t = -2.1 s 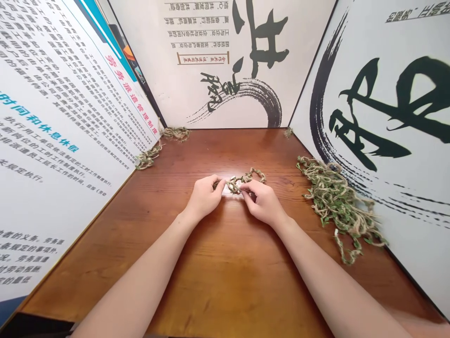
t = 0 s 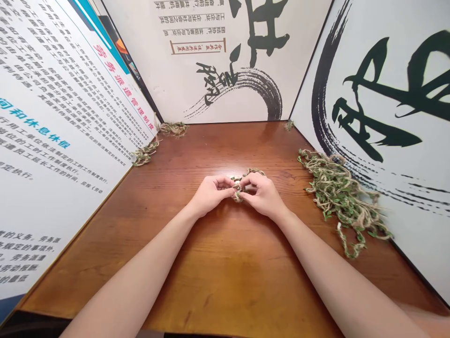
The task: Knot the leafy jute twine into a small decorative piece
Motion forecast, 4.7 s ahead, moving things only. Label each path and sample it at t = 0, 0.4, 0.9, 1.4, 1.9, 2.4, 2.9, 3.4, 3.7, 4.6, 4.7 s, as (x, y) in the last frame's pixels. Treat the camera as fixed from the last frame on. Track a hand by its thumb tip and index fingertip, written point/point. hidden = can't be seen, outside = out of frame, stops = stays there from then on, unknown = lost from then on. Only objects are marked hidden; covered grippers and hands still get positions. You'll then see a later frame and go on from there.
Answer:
right hand: (236, 193)/(240, 192) (240, 191)/(244, 192) (244, 191)/(240, 193) (239, 191)/(237, 189) (238, 193)/(237, 183) (237, 193)/(237, 185) (243, 193)/(239, 185) (241, 191)/(240, 191) (241, 190)/(242, 187) (243, 185)/(239, 181) (240, 190)/(235, 186)

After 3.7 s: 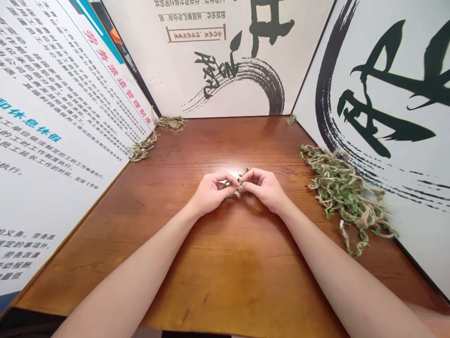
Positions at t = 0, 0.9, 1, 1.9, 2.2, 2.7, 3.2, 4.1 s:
short leafy jute twine piece: (239, 188) (237, 188) (235, 189) (236, 188) (238, 187) (241, 185) (235, 196) (239, 189)
left hand: (240, 189)/(238, 188) (236, 187)/(234, 188) (235, 187)/(234, 187) (235, 187)/(233, 186) (233, 187)/(233, 186) stops
right hand: (240, 186)/(241, 184) (243, 182)/(239, 177) (240, 186)/(235, 182) (239, 176)/(246, 179) (248, 173)/(252, 169) (258, 165)/(258, 169) (235, 186)/(236, 181) (254, 165)/(255, 173)

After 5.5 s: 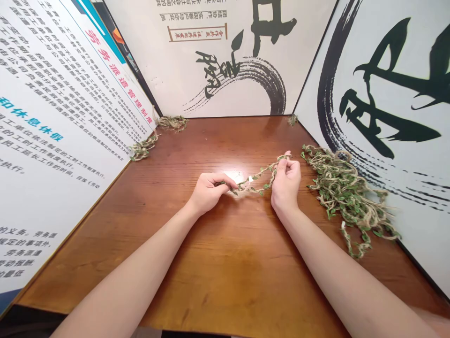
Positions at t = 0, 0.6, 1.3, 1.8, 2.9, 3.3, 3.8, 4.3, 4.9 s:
short leafy jute twine piece: (255, 180) (235, 169) (241, 183) (244, 182) (245, 184) (242, 181) (243, 176) (245, 175) (250, 172)
left hand: (229, 188)/(237, 190) (210, 166)/(209, 161) (237, 181)/(234, 179) (234, 182)/(234, 181) (237, 185)/(235, 184) (229, 177)/(226, 174) (230, 169)/(225, 168) (246, 181)/(240, 178) (242, 182)/(235, 185)
right hand: (282, 156)/(281, 166) (273, 163)/(275, 160) (238, 183)/(235, 183) (240, 182)/(240, 183) (237, 183)/(235, 185) (238, 186)/(234, 183) (254, 170)/(250, 169) (242, 172)/(239, 176) (248, 167)/(246, 171)

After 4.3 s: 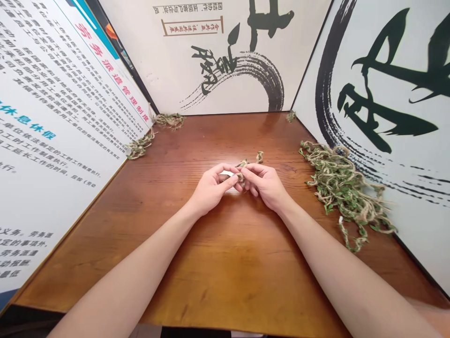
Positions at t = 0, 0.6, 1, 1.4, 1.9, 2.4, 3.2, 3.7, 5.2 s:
short leafy jute twine piece: (242, 172) (247, 169) (249, 168) (251, 167) (253, 165) (254, 165) (247, 173) (247, 175) (232, 177)
left hand: (243, 177)/(237, 175) (239, 179)/(233, 182) (242, 180)/(233, 185) (242, 182)/(232, 187) (243, 183)/(233, 188) (241, 184)/(233, 188) (234, 179)/(241, 176) (229, 169)/(228, 177) (226, 166)/(223, 166)
right hand: (239, 168)/(237, 173) (245, 164)/(244, 168) (247, 161)/(248, 167) (249, 159)/(251, 166) (252, 157)/(255, 165) (254, 157)/(257, 165) (240, 169)/(238, 178) (237, 182)/(233, 163) (242, 179)/(235, 172)

